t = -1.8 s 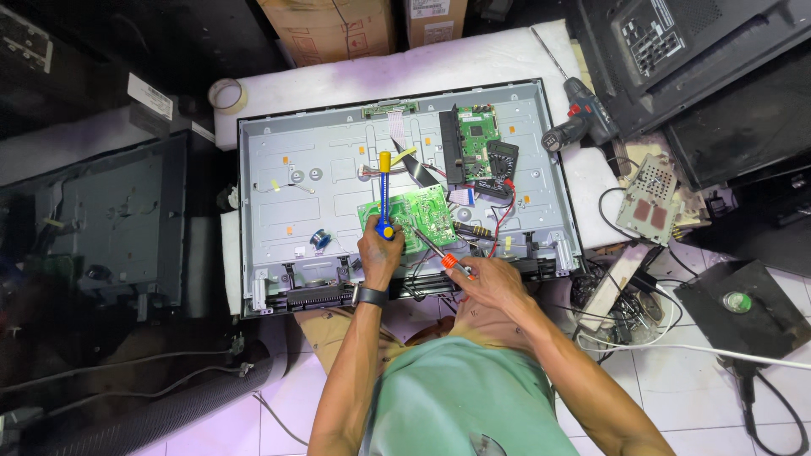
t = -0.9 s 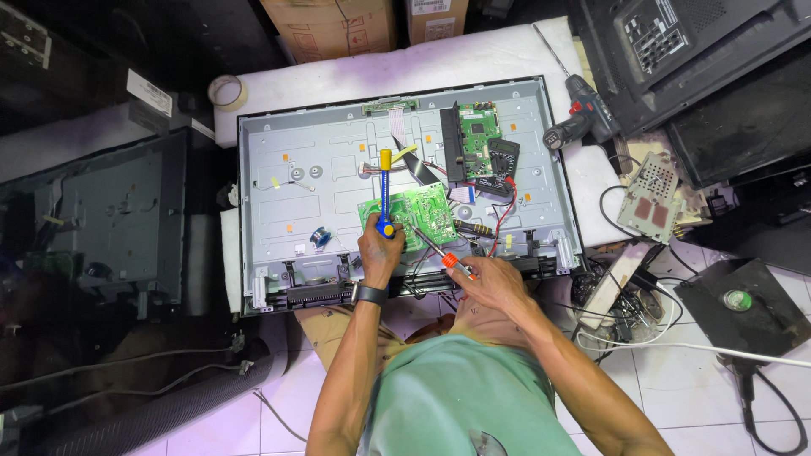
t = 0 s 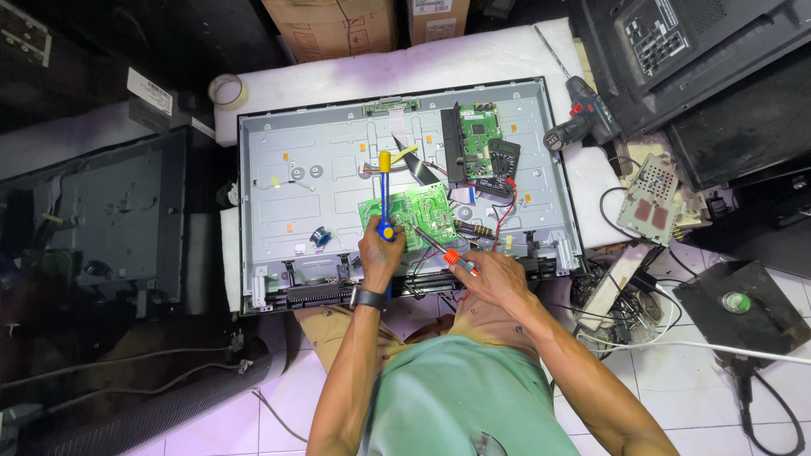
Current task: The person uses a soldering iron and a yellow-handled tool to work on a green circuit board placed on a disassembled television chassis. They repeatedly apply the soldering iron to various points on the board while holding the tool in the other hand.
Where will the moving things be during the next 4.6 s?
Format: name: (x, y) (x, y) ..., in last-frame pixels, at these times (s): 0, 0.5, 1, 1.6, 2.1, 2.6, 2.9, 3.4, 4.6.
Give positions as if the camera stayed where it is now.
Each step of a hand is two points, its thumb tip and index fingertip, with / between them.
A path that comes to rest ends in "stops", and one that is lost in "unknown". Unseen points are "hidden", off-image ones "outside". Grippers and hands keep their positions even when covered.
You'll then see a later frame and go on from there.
blue and yellow desoldering pump: (385, 225) (367, 263) (386, 284) (417, 339) (434, 336) (345, 280) (337, 244) (352, 219) (376, 243)
orange-handled soldering iron: (452, 257) (449, 261) (453, 259) (476, 249) (472, 235) (438, 274) (434, 275) (434, 273) (438, 268)
left hand: (403, 235)/(394, 224) (388, 261)/(381, 259) (396, 303)/(388, 278) (419, 346)/(413, 330) (466, 359)/(437, 332) (353, 282)/(349, 265) (348, 245)/(333, 227) (364, 218)/(345, 200) (400, 250)/(380, 223)
right hand: (454, 268)/(459, 262) (452, 270)/(457, 268) (458, 268)/(458, 269) (480, 260)/(467, 258) (480, 244)/(464, 250) (435, 281)/(437, 296) (432, 284)/(433, 296) (431, 277)/(434, 292) (438, 272)/(444, 289)

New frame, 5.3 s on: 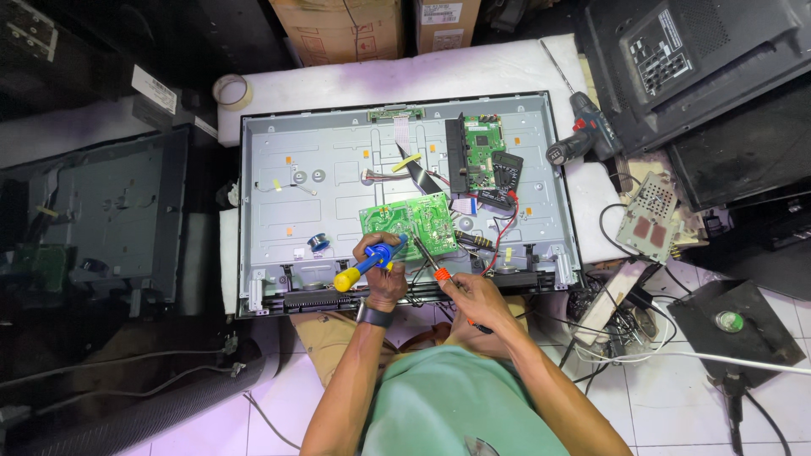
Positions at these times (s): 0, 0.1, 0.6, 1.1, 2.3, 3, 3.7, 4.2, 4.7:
blue and yellow desoldering pump: (378, 256) (376, 255) (376, 254) (374, 253) (371, 254) (372, 254) (364, 233) (385, 236) (359, 256)
orange-handled soldering iron: (442, 276) (443, 276) (441, 278) (438, 278) (436, 279) (437, 278) (438, 277) (439, 278) (457, 304)
left hand: (402, 266)/(383, 237) (401, 265)/(382, 238) (401, 266)/(381, 238) (399, 265)/(380, 237) (395, 264)/(376, 237) (397, 264)/(378, 238) (383, 239)/(364, 216) (411, 241)/(393, 217) (379, 268)/(361, 239)
right hand: (446, 283)/(452, 295) (445, 283)/(450, 295) (443, 284)/(449, 298) (438, 286)/(448, 302) (434, 283)/(442, 301) (438, 285)/(447, 301) (438, 285)/(447, 303) (437, 284)/(445, 302) (457, 312)/(462, 332)

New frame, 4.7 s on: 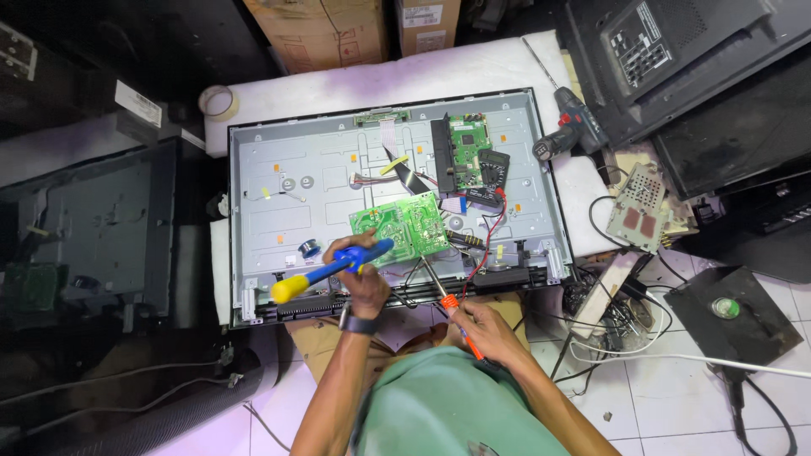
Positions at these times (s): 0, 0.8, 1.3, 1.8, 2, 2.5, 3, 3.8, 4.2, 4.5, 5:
blue and yellow desoldering pump: (348, 258) (411, 354) (416, 373) (429, 395) (426, 387) (426, 351) (366, 280) (363, 273) (364, 269) (363, 268) (338, 263)
orange-handled soldering iron: (450, 303) (482, 280) (477, 304) (471, 323) (471, 317) (477, 258) (439, 274) (430, 276) stops
left hand: (368, 270)/(350, 241) (407, 367)/(408, 344) (408, 376)/(418, 355) (460, 409)/(452, 369) (446, 373)/(454, 370) (428, 365)/(435, 338) (380, 284)/(368, 272) (378, 274)/(366, 266) (382, 272)/(369, 266) (382, 272)/(367, 267) (356, 254)/(347, 250)
right hand: (450, 310)/(456, 330) (487, 292)/(471, 296) (489, 311)/(479, 331) (463, 342)/(438, 356) (459, 332)/(445, 357) (485, 262)/(460, 291) (441, 282)/(441, 300) (431, 282)/(430, 297) (430, 284)/(435, 298) stops

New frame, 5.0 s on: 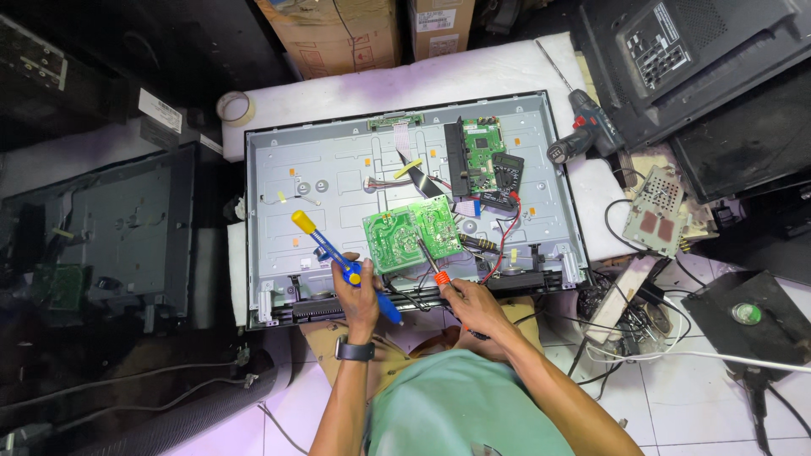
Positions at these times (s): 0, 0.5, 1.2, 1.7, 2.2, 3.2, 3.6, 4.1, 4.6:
blue and yellow desoldering pump: (350, 269) (336, 253) (366, 234) (370, 233) (369, 234) (363, 224) stops
left hand: (368, 260)/(359, 256) (348, 249)/(333, 236) (389, 231)/(365, 217) (393, 229)/(369, 216) (394, 231)/(370, 218) (383, 222)/(361, 207) stops

